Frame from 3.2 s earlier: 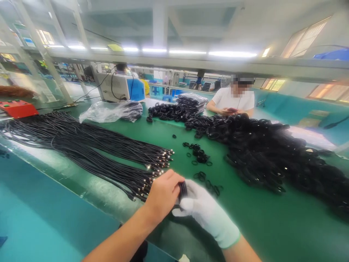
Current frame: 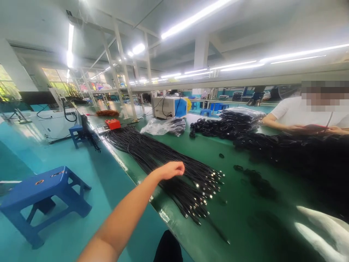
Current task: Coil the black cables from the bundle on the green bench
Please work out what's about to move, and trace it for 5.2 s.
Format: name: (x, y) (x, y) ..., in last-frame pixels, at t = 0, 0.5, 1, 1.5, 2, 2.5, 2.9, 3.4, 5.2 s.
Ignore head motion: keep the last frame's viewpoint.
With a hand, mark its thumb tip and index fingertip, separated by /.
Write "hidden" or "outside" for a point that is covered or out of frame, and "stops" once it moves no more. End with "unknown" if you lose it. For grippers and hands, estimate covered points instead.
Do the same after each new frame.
black cable: hidden (252, 207) (266, 226) (274, 201) (278, 248) (288, 248) (279, 253) (281, 245) (268, 253)
left hand: (182, 174)/(184, 175) (232, 174)/(236, 176) (262, 212)/(254, 218) (233, 199)/(231, 204) (266, 223)/(256, 221) (237, 206)/(239, 215) (267, 241)/(253, 232) (229, 214)/(228, 221) unknown

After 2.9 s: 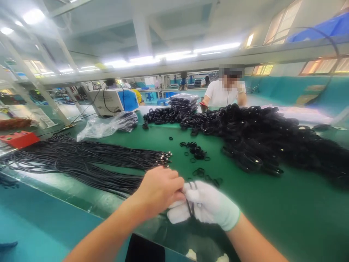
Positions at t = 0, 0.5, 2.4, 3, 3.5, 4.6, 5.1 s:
black cable: (190, 200) (196, 193) (181, 206) (184, 198) (178, 213) (180, 200) (183, 207)
left hand: (185, 196)/(178, 195) (169, 188)/(170, 194) unknown
right hand: (186, 194)/(173, 193) (195, 178)/(179, 171) (182, 191)/(173, 184) (181, 183)/(175, 177) (172, 211)/(170, 211) (175, 210)/(167, 217) (181, 228)/(167, 214)

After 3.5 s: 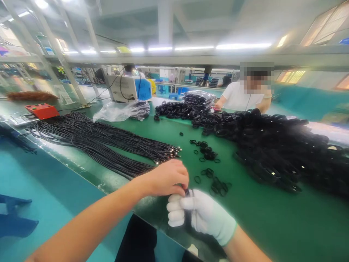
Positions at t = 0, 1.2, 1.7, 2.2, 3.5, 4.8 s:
black cable: (188, 207) (192, 195) (197, 203) (170, 248) (203, 221) (194, 217)
right hand: (184, 204)/(181, 203) (189, 204)/(178, 209) (196, 223)/(179, 205) outside (198, 205)/(168, 218) (200, 196)/(185, 197)

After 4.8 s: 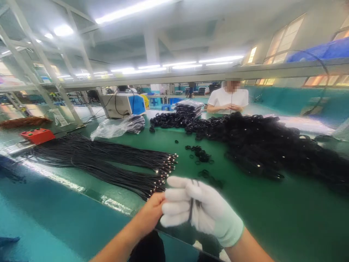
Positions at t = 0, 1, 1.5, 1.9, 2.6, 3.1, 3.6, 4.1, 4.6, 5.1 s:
black cable: (191, 207) (192, 198) (183, 229) (188, 208) (183, 240) (196, 202) (190, 220) (193, 216) (186, 220) (193, 232)
left hand: (175, 200)/(181, 213) (170, 210)/(174, 221) (177, 213)/(174, 210) (170, 213)/(173, 227) (177, 215)/(176, 213) (176, 219)/(179, 227) (187, 204)/(185, 204) (184, 200)/(188, 200) (182, 213)/(183, 212) (191, 226)/(199, 225)
right hand: (191, 185)/(181, 188) (190, 178)/(177, 174) (180, 223)/(164, 228) (187, 190)/(180, 187) (179, 231)/(167, 233) (196, 184)/(188, 177) (186, 215)/(174, 216) (192, 212)/(179, 213) (183, 240)/(175, 257) (188, 255)/(175, 240)

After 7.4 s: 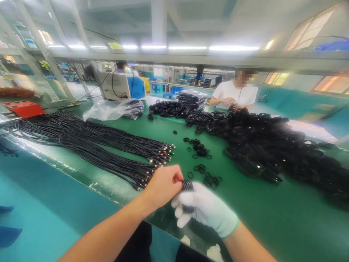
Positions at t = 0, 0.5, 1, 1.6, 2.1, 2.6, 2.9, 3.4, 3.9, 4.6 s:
black cable: (188, 196) (221, 171) (202, 176) (203, 179) (188, 184) (200, 185) (200, 184) (193, 182) (192, 176) (184, 182)
small black elastic band: hidden hidden (191, 177) (188, 190) (190, 197) (193, 195) hidden hidden hidden hidden
left hand: (179, 183)/(181, 184) (191, 177)/(192, 178) (196, 174)/(188, 181) (181, 195)/(182, 196) (190, 202)/(195, 179) (178, 188)/(182, 195) (191, 174)/(191, 172) (186, 171)/(194, 169) (185, 163)/(187, 165) (175, 177)/(187, 175)
right hand: (181, 197)/(175, 198) (217, 165)/(212, 162) (194, 170)/(194, 168) (196, 185)/(190, 174) (184, 197)/(185, 170) (194, 202)/(189, 182) (199, 198)/(189, 175) (201, 172)/(185, 178) (189, 182)/(185, 170) (184, 194)/(177, 175)

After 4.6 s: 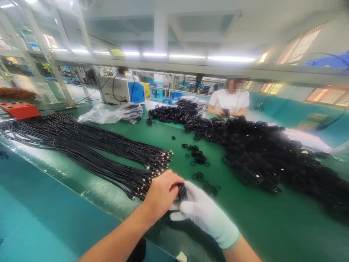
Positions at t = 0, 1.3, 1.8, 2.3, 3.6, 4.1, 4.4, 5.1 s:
black cable: hidden hidden hidden (171, 174) (187, 204) (190, 210) (193, 197) (196, 199)
left hand: (173, 187)/(185, 185) (125, 178)/(127, 179) (129, 157)/(128, 157) (150, 163)/(158, 165) (182, 200)/(177, 201) (180, 179)/(179, 186) (178, 209)/(173, 214) (165, 188)/(165, 194)

